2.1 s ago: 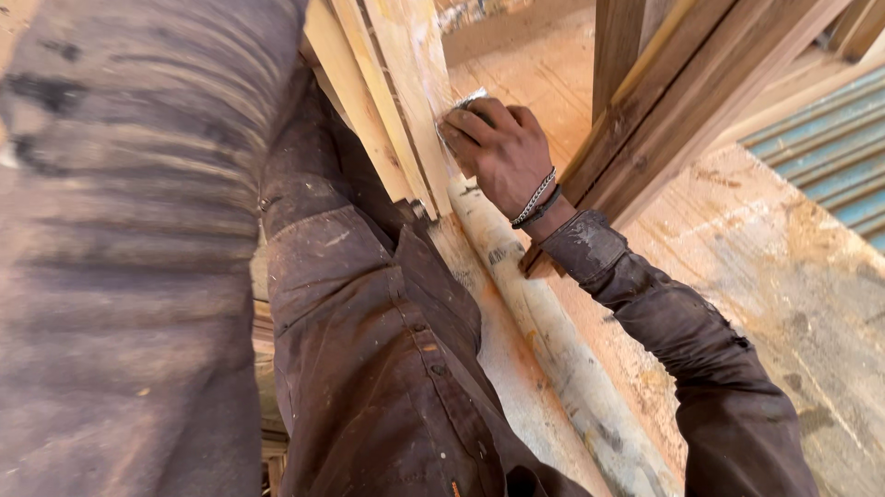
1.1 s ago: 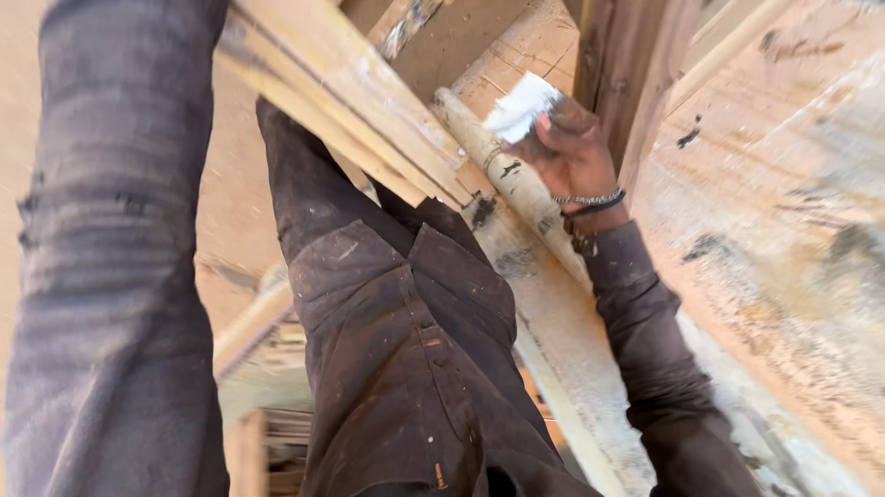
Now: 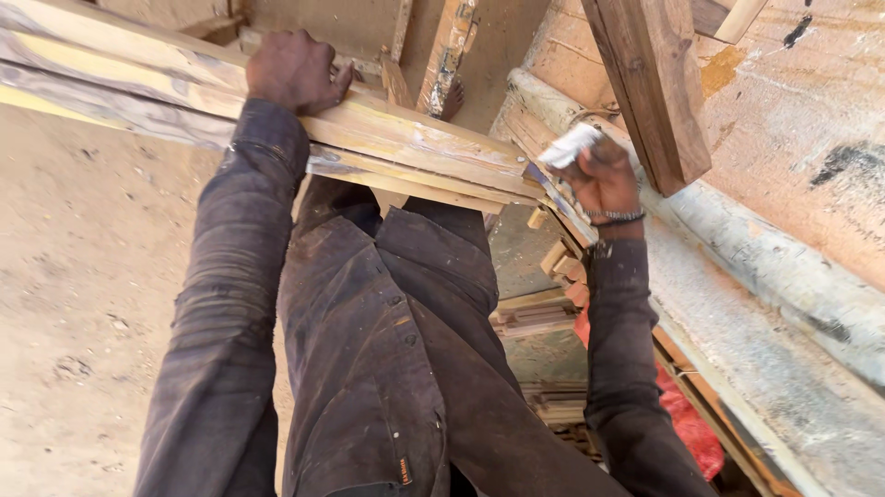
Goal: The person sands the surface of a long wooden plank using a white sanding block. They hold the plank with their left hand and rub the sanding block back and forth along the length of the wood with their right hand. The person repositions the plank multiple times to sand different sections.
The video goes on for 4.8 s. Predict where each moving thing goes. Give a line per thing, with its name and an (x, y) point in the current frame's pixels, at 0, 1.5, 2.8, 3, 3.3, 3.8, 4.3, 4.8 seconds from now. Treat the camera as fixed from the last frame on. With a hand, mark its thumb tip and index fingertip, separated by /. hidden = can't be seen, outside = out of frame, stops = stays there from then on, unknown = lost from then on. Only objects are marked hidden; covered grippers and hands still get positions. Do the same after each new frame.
long pale wooden plank: (207, 97) (99, 118) outside (102, 1) (115, 14) outside (112, 9) outside
small flat white sanding block: (573, 148) (478, 327) (412, 259) (424, 257) (428, 252) (365, 99) (261, 60) (270, 29)
left hand: (350, 67)/(319, 68) (224, 121)/(214, 78) (226, 26)/outside (250, 71)/outside (267, 72)/outside (254, 89)/outside (61, 63)/outside (109, 35)/outside
right hand: (583, 156)/(590, 155) (483, 334)/(495, 320) (412, 270)/(424, 265) (418, 270)/(436, 266) (426, 262)/(436, 254) (370, 122)/(380, 101) (269, 80)/(261, 48) (282, 64)/(265, 30)

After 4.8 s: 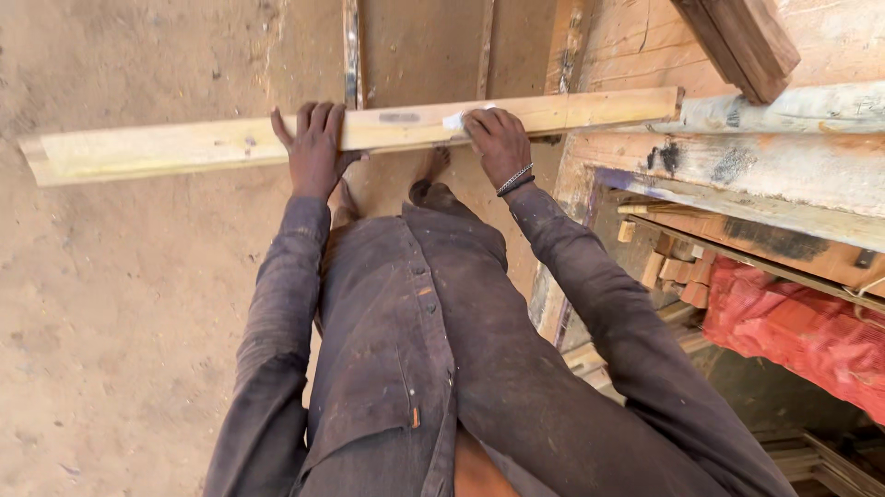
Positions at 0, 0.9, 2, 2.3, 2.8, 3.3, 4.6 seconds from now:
small flat white sanding block: (467, 120) (554, 108) (639, 158) (666, 118) (654, 124) (663, 130) (581, 124)
left hand: (369, 157)/(340, 102) (350, 146)/(322, 101) (320, 177)/(279, 128) (313, 177)/(271, 129) (313, 177)/(274, 130) (307, 175)/(273, 130) (321, 155)/(283, 97)
right hand: (476, 139)/(465, 122) (550, 135)/(535, 115) (642, 163)/(647, 154) (669, 132)/(668, 115) (645, 134)/(639, 133) (660, 143)/(657, 131) (589, 134)/(590, 120)

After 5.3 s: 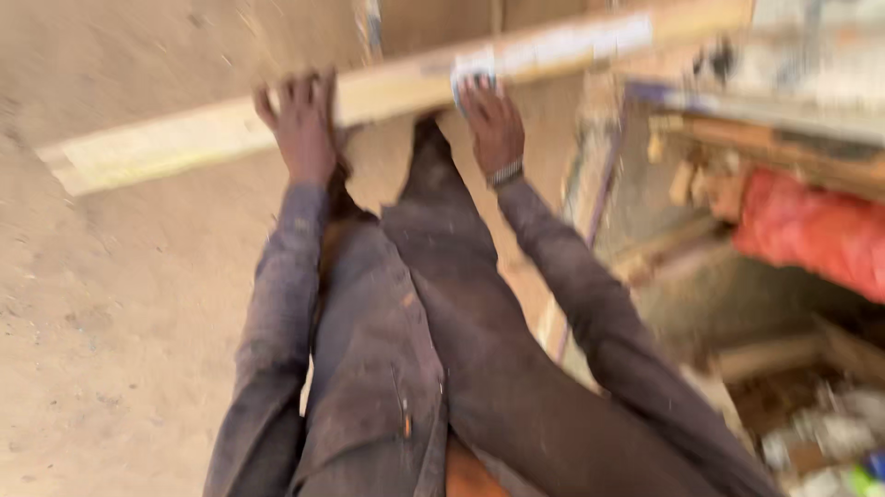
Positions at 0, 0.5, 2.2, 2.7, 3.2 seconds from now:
long pale wooden plank: (398, 90) (388, 90) (389, 93) (401, 105) (432, 81)
small flat white sanding block: (473, 80) (534, 60) hidden (584, 25) (545, 32)
left hand: (363, 131)/(325, 75) (371, 123)/(336, 74) (355, 134)/(313, 94) (363, 142)/(323, 109) (403, 125)/(369, 79)
right hand: (476, 119)/(462, 90) (539, 72)/(532, 49) unknown

